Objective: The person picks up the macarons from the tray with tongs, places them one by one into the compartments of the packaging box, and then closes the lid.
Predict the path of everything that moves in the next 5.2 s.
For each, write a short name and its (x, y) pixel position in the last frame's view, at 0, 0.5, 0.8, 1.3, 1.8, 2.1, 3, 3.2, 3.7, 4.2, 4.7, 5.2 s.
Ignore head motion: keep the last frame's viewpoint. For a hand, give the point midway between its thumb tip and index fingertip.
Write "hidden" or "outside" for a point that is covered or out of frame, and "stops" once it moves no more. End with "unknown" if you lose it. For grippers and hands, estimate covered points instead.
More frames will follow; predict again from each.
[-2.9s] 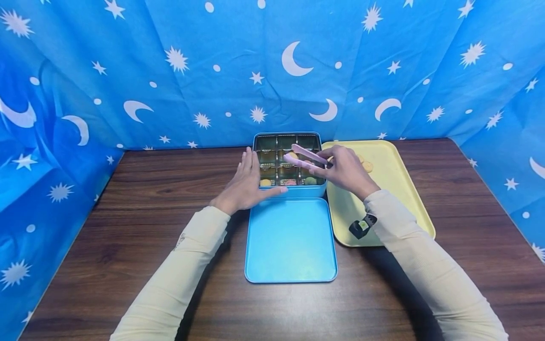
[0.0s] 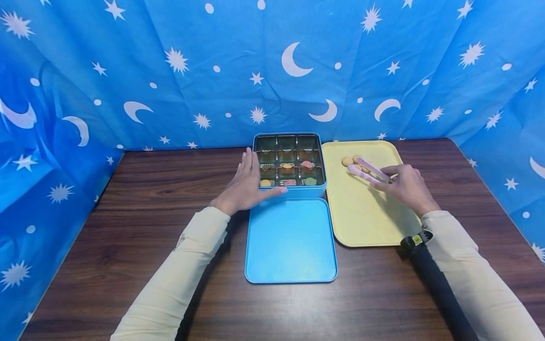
pink tongs: (372, 173) (371, 177) (371, 177) (371, 172) (353, 160) (337, 158) (292, 160) (289, 161) (288, 162) (290, 160) (322, 153) (365, 154)
yellow macaron: (355, 169) (355, 170) (355, 169) (354, 165) (336, 152) (320, 151) (276, 154) (273, 155) (272, 158) (265, 166) stops
right hand: (363, 178) (361, 181) (360, 181) (360, 176) (343, 165) (327, 163) (283, 164) (280, 165) (278, 166) (281, 164) (312, 156) (354, 158)

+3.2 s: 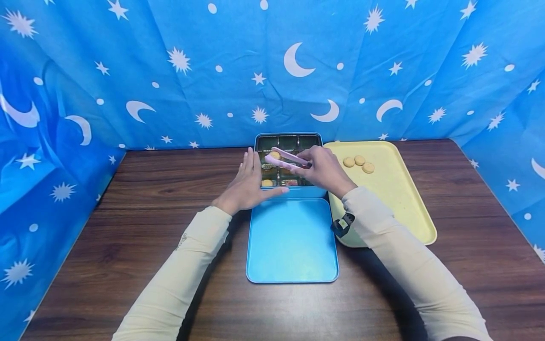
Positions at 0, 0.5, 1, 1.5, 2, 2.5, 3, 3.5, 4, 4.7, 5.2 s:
pink tongs: (290, 161) (289, 162) (291, 160) (323, 153) (367, 154) (386, 167) (387, 173) (386, 174) (388, 172) (377, 160) (348, 153)
yellow macaron: (275, 155) (274, 158) (267, 166) stops
yellow macaron: (368, 168) (368, 168) (368, 168) (368, 168) (368, 168) (368, 168) (368, 168) (370, 167) (373, 163) (362, 151) (332, 144)
right hand: (282, 165) (280, 166) (283, 164) (313, 157) (356, 158) (373, 169) (375, 176) (374, 178) (377, 175) (366, 164) (338, 158)

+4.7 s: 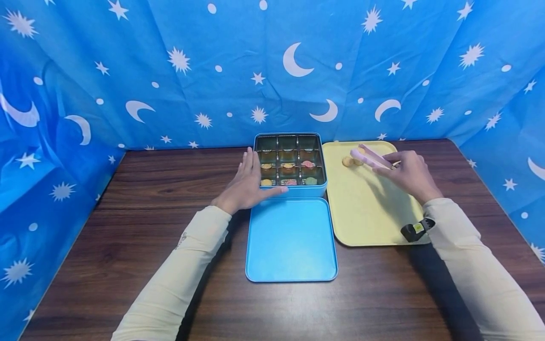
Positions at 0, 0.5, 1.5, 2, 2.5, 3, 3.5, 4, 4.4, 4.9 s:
pink tongs: (376, 159) (347, 152) (326, 149) (337, 149) (356, 157) (366, 166) (361, 169) (363, 168) (361, 162) (350, 151)
yellow macaron: (360, 151) (331, 144) (313, 143) (308, 150) stops
yellow macaron: (347, 161) (347, 161) (347, 161) (347, 161) (347, 161) (347, 161) (347, 161) (348, 160) (346, 154) (336, 144)
right hand: (365, 164) (337, 158) (317, 154) (327, 153) (346, 160) (355, 170) (351, 174) (352, 171) (350, 165) (340, 156)

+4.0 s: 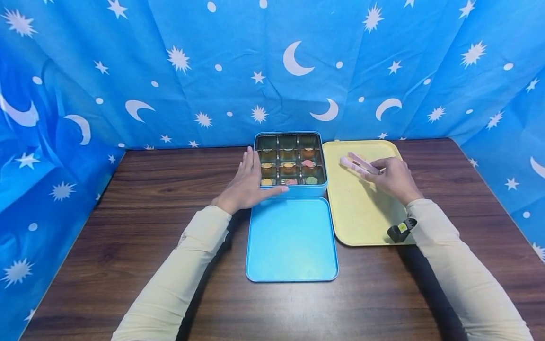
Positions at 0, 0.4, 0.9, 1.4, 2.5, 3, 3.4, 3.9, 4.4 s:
pink tongs: (364, 168) (362, 161) (351, 151) (325, 148) (310, 149) (315, 145) (341, 141) (369, 153) (375, 162)
yellow macaron: (349, 159) (347, 154) (336, 143) (312, 141) (288, 149) stops
right hand: (352, 171) (351, 165) (340, 156) (317, 153) (300, 154) (306, 151) (330, 148) (358, 156) (363, 166)

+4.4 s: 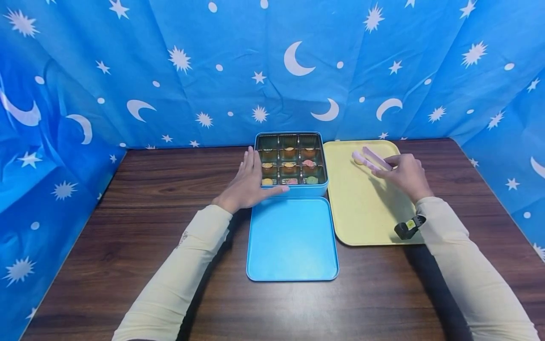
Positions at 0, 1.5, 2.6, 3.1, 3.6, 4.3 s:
pink tongs: (376, 162) (368, 156) (311, 148) (291, 148) (284, 146) (285, 145)
yellow macaron: (359, 158) (353, 148) (295, 142) (277, 142) (271, 140) (268, 150)
right hand: (364, 166) (357, 160) (302, 152) (282, 154) (274, 151) (276, 151)

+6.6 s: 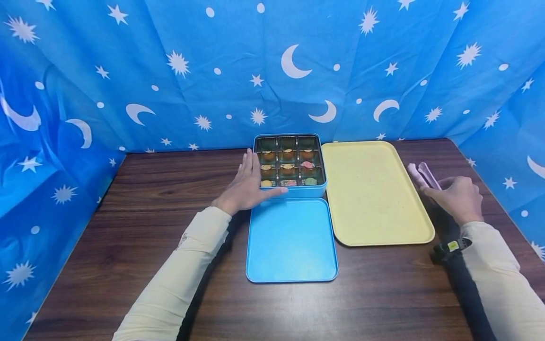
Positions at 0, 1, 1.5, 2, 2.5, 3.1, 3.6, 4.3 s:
blue square box lid: (291, 240) (291, 240) (291, 240) (291, 239) (291, 239) (285, 246) (287, 241) (293, 206)
right hand: (415, 188) (417, 183) (367, 206) (330, 243) (318, 249) (312, 242) (316, 236) (325, 200)

